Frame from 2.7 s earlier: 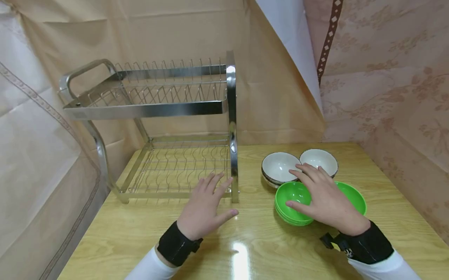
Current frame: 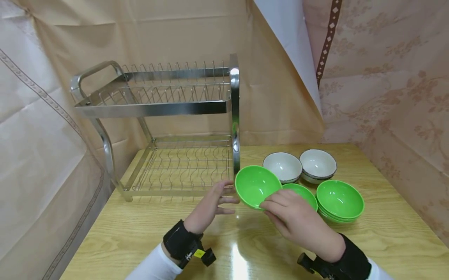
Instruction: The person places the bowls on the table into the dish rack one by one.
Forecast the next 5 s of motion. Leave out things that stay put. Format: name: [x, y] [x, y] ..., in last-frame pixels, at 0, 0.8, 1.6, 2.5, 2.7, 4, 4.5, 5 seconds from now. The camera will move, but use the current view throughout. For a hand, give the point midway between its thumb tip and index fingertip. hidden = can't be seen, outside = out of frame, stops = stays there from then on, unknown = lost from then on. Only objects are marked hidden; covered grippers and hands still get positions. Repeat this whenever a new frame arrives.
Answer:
small green plastic bowl: [257, 187] [231, 191] [209, 155] [215, 143] [216, 143] [220, 145] stops
left hand: [230, 180] [219, 180] [203, 152] [215, 144] [217, 143] [215, 141] [232, 167] [239, 178]
right hand: [262, 210] [244, 212] [233, 222] [234, 227] [234, 227] [223, 219] [268, 210] [286, 218]

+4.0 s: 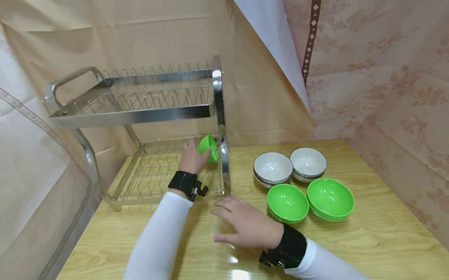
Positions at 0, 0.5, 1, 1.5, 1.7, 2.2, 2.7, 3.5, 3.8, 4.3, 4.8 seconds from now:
small green plastic bowl: [288, 202] [288, 202] [285, 199] [285, 201] [284, 201] [272, 198] [254, 207] [189, 184] [176, 164] [183, 155] [186, 151]
left hand: [204, 144] [220, 170] [227, 182] [226, 182] [224, 181] [230, 184] [242, 194] [180, 180] [171, 161] [181, 149] [185, 148]
right hand: [213, 225] [260, 212] [278, 219] [284, 221] [286, 220] [279, 220] [264, 231] [221, 229] [195, 243] [194, 246] [194, 247]

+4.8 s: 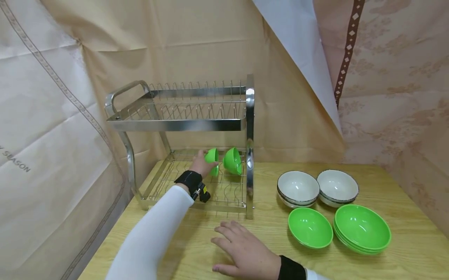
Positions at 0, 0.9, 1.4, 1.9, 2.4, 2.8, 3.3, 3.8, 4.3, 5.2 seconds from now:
small green plastic bowl: [310, 228] [310, 228] [310, 228] [310, 228] [308, 223] [308, 223] [303, 220] [277, 224] [246, 217] [205, 191]
left hand: [212, 157] [213, 157] [219, 158] [246, 219] [257, 225] [254, 222] [248, 216] [243, 213] [236, 207] [197, 191]
right hand: [213, 254] [213, 255] [225, 251] [284, 238] [298, 240] [299, 244] [297, 243] [277, 249] [250, 244] [230, 234]

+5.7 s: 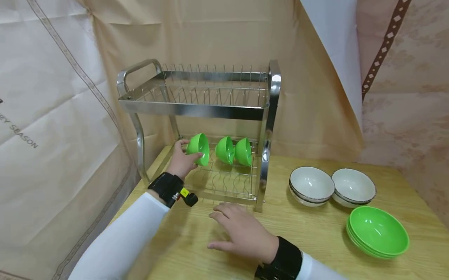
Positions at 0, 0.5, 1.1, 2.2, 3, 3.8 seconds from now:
small green plastic bowl: [199, 149] [206, 145] [208, 147] stops
left hand: [197, 148] [207, 145] [208, 143] [213, 154] [264, 219] [257, 212]
right hand: [211, 231] [208, 230] [210, 230] [227, 235] [289, 234] [289, 188]

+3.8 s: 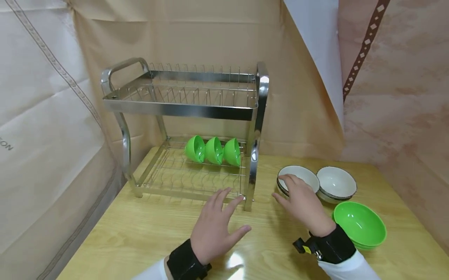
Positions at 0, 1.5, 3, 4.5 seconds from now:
white ceramic bowl with dark rim: [300, 178] [295, 181] [252, 218] [172, 159]
left hand: [247, 212] [245, 210] [237, 202] [172, 155]
right hand: [277, 187] [287, 191] [250, 246] [204, 222]

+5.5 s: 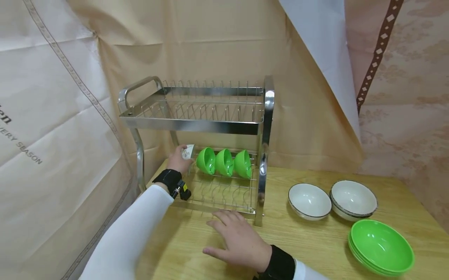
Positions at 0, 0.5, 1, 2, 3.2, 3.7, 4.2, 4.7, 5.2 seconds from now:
white ceramic bowl with dark rim: [309, 201] [309, 201] [309, 201] [309, 201] [309, 201] [309, 197] [309, 197] [300, 208] [286, 224]
left hand: [190, 153] [193, 150] [189, 149] [184, 152] [271, 239] [270, 240] [265, 232] [264, 226] [260, 219]
right hand: [206, 236] [207, 237] [207, 237] [221, 243] [301, 220] [295, 208] [299, 214] [299, 219] [285, 250]

